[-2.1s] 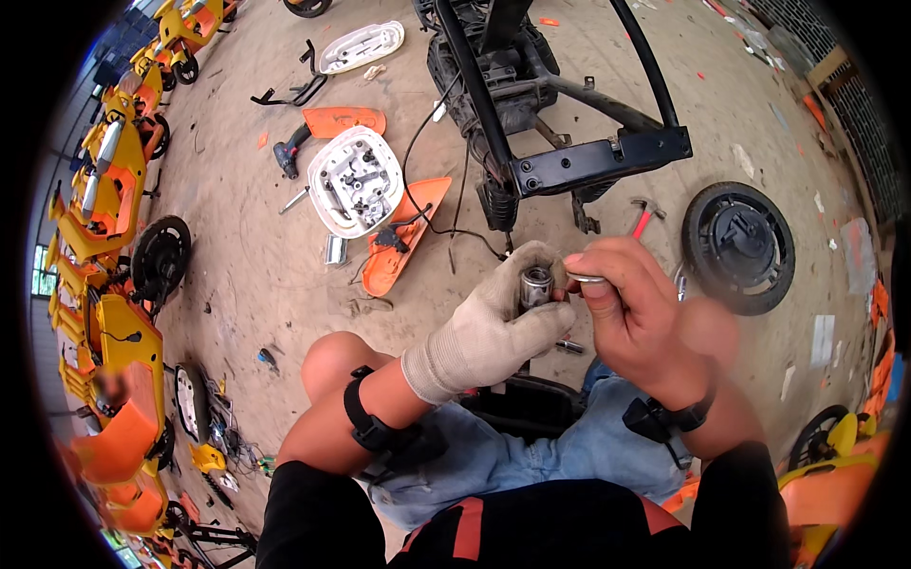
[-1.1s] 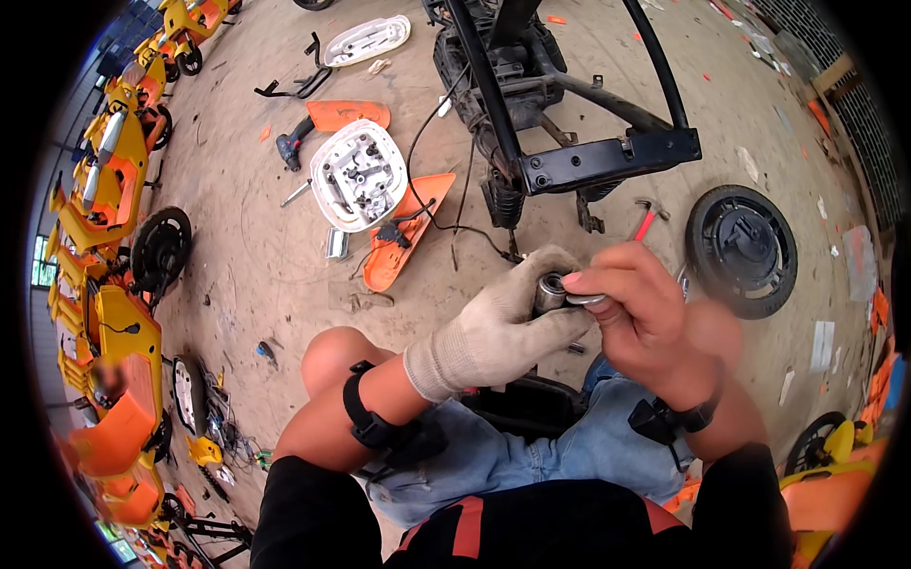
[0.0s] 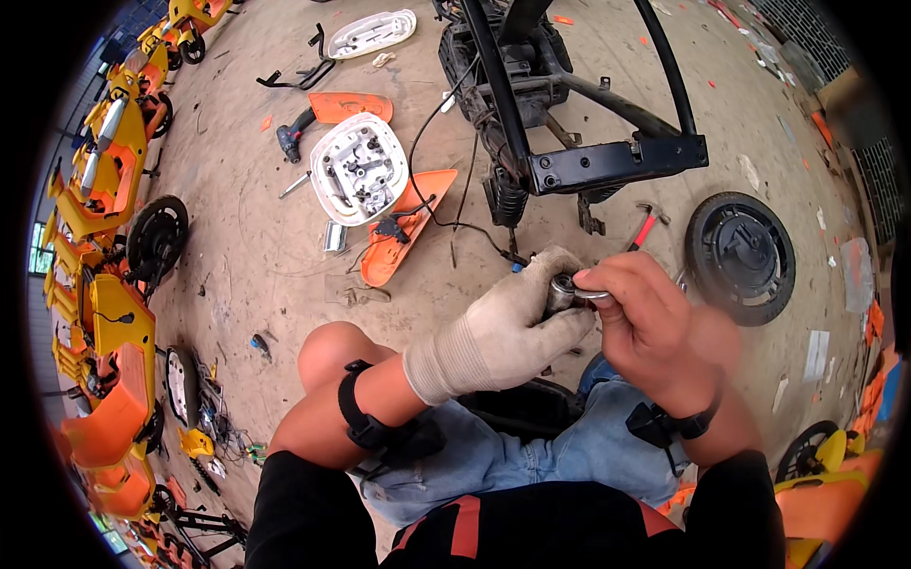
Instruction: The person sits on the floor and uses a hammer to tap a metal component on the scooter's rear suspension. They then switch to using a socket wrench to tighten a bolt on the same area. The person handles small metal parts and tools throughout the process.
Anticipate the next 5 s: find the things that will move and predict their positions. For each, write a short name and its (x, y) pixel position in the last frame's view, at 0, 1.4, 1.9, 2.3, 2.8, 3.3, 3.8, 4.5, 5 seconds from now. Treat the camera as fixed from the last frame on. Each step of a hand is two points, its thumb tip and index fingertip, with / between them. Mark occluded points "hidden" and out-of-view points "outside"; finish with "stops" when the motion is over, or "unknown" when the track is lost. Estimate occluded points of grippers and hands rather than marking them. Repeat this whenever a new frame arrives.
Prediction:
black and chrome cylindrical part: (561, 292) hidden hidden hidden hidden hidden (493, 288) (510, 286) (521, 255)
round metal washer: (591, 293) hidden hidden hidden hidden hidden (517, 235) (562, 211) (558, 212)
left hand: (583, 317)/(576, 282) (411, 231)/(419, 224) (430, 214)/(431, 203) (424, 209)/(425, 195) (384, 208)/(390, 185) (422, 231)/(434, 202) (478, 204)/(520, 236) (520, 207)/(535, 241) (557, 261)/(546, 250)
right hand: (601, 299)/(584, 276) (431, 240)/(437, 228) (416, 217)/(422, 205) (416, 218)/(419, 202) (461, 238)/(470, 228) (479, 248)/(491, 232) (521, 247)/(523, 230) (561, 220)/(553, 209) (564, 220)/(550, 207)

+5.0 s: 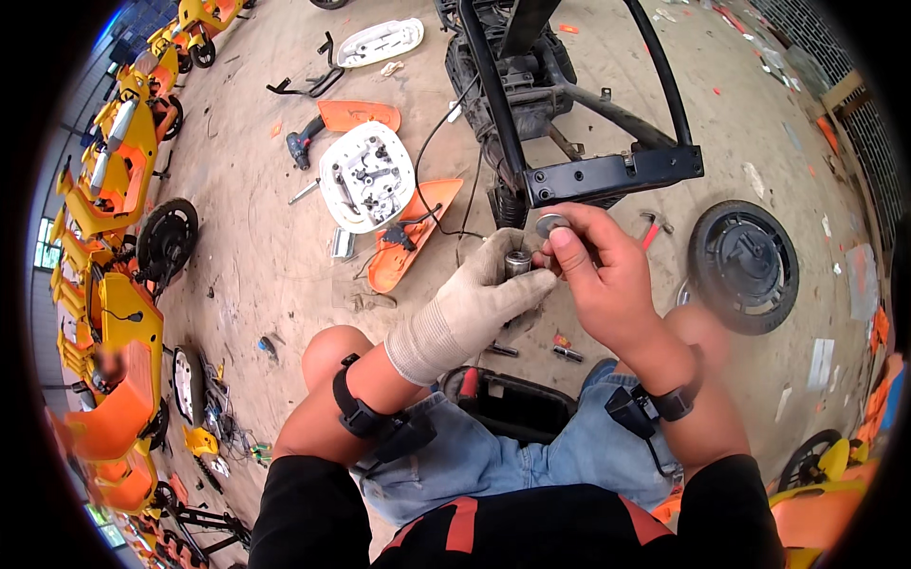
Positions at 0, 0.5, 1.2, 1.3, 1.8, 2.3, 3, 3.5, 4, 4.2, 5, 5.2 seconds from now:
black and chrome cylindrical part: (517, 266) (516, 263) (507, 283) (508, 286) (518, 302) (544, 312) (522, 291) (530, 306) (525, 292) (517, 282) (500, 273) hidden
round metal washer: (552, 225) (543, 254) (527, 296) (527, 299) (535, 314) (559, 314) (541, 294) hidden hidden hidden hidden hidden
left hand: (550, 271)/(541, 261) (551, 274)/(537, 258) (568, 319)/(517, 259) (570, 323)/(520, 261) (573, 331)/(531, 287) (590, 328)/(557, 294) (575, 303)/(542, 277) (571, 311)/(548, 293) (564, 287)/(555, 275) (554, 263)/(540, 268) (535, 250)/(544, 262) (411, 260)/(414, 271)
right hand: (557, 232)/(544, 219) (548, 258)/(541, 246) (552, 295)/(527, 277) (549, 297)/(527, 281) (556, 300)/(535, 296) (572, 313)/(558, 295) (561, 293)/(537, 279) (578, 304)/(549, 284) (554, 294)/(534, 274) (539, 281)/(535, 263) (542, 273)/(550, 249) (544, 246)/(557, 210)

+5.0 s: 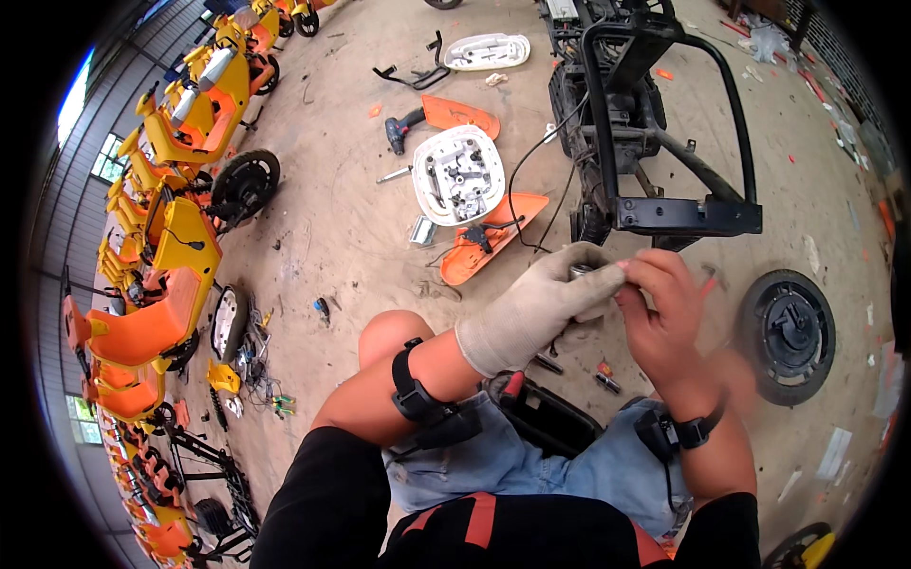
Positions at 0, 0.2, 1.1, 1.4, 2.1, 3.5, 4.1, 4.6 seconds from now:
black and chrome cylindrical part: (581, 275) hidden hidden hidden hidden (279, 199) (615, 280) (608, 277)
thin metal pick tool: hidden hidden hidden hidden hidden (341, 168) (650, 281) (610, 268)
left hand: (614, 261)/(617, 275) (522, 240)/(519, 250) (422, 256)/(416, 260) (444, 231)/(440, 238) (436, 197)/(435, 193) (321, 184)/(318, 199) (661, 294)/(632, 289) (606, 264)/(595, 277)
right hand: (614, 284)/(626, 262) (622, 258)/(639, 229) (636, 217)/(645, 192) (650, 234)/(659, 205) (681, 253)/(698, 222) (636, 221)/(646, 192) (678, 283)/(663, 280) (618, 272)/(614, 272)

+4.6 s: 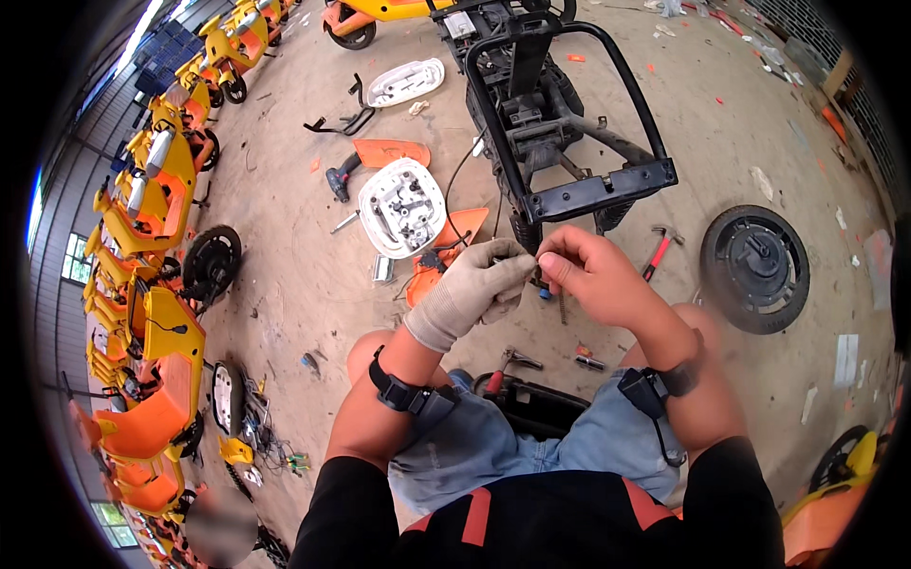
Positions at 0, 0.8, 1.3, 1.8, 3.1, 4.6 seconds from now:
black and chrome cylindrical part: (531, 270) (526, 269) (529, 270) (530, 274) (527, 281) (532, 295)
thin metal pick tool: (535, 260) (549, 251) (549, 266) (547, 264) (547, 278) (542, 293)
left hand: (529, 258)/(525, 272) (542, 259)/(547, 262) (556, 283)/(550, 265) (557, 284)/(547, 269) (540, 286)/(530, 269) (546, 300)/(533, 280)
right hand: (543, 262)/(542, 263) (558, 253)/(556, 249) (559, 270)/(560, 263) (560, 272)/(562, 262) (555, 289)/(558, 278) (556, 308)/(553, 294)

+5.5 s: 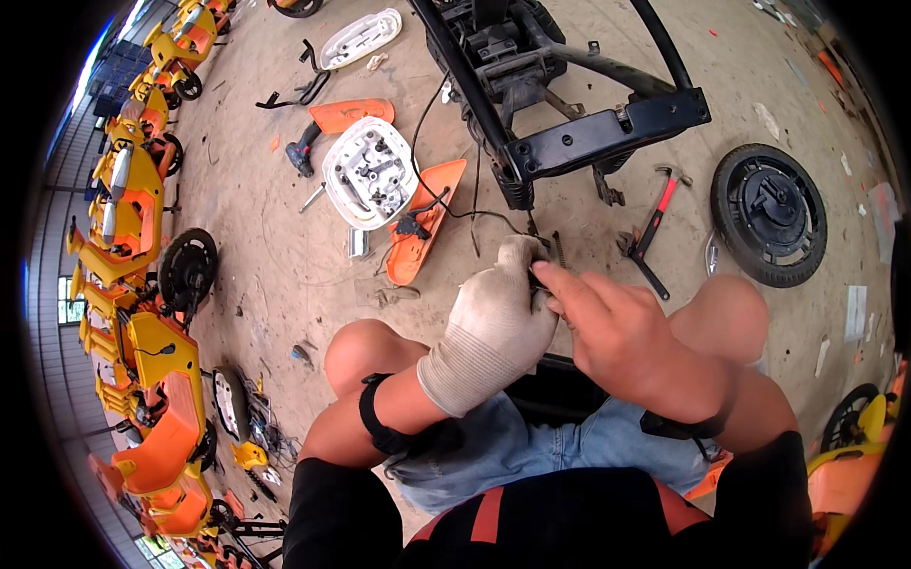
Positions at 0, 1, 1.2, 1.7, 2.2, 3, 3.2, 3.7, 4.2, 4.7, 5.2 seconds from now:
black and chrome cylindrical part: (535, 280) (532, 268) (540, 273) (541, 269) (525, 294) (542, 295) (542, 295) (543, 303) (542, 303) (528, 274) (522, 281)
thin metal pick tool: hidden (559, 281) (562, 269) (560, 251) (555, 291) hidden hidden hidden hidden hidden (562, 274)
left hand: (544, 287)/(527, 256) (556, 280)/(541, 234) (557, 288)/(544, 228) (538, 231)/(548, 246) (519, 212)/(542, 270) (545, 243)/(548, 272) (545, 245)/(547, 275) (556, 252)/(552, 279) (552, 263)/(543, 286) (532, 209)/(544, 267) (518, 220)/(536, 244)
right hand: (568, 313)/(550, 280) (568, 293)/(552, 268) (570, 285)/(559, 260) (576, 252)/(567, 241) (565, 296)/(564, 276) (555, 290)/(558, 293) (554, 287)/(555, 293) (560, 288)/(558, 303) (560, 288)/(559, 298) (592, 244)/(586, 249) (572, 289)/(575, 253)

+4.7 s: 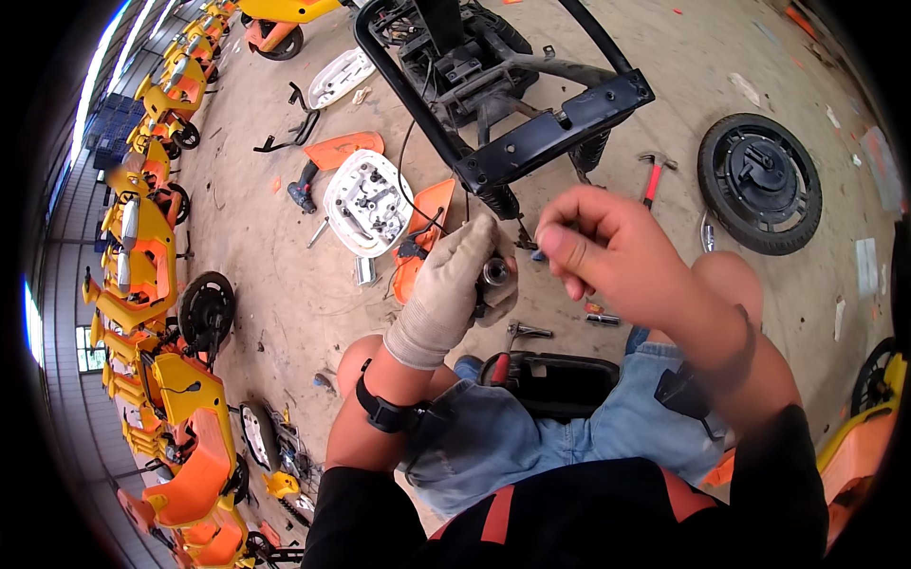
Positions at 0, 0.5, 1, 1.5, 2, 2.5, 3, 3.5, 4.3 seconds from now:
black and chrome cylindrical part: (494, 275) (492, 282) (492, 279) (504, 270) (511, 249) (524, 256) (515, 278) (511, 277) (520, 294)
thin metal pick tool: hidden (518, 270) (533, 243) (525, 250) (536, 246) hidden hidden hidden (539, 290)
left hand: (486, 216)/(510, 266) (478, 227)/(503, 248) (479, 229)/(506, 266) (494, 228)/(516, 236) (531, 262)/(514, 222) (536, 271)/(524, 229) (531, 281)/(527, 291) (535, 274)/(533, 300) (546, 303)/(531, 289)
right hand: (542, 238)/(540, 244) (529, 282)/(527, 248) (546, 253)/(536, 230) (539, 263)/(532, 237) (549, 266)/(550, 247) (548, 273)/(552, 254) (545, 286)/(545, 277) (545, 289)/(534, 266) (552, 291)/(563, 282)

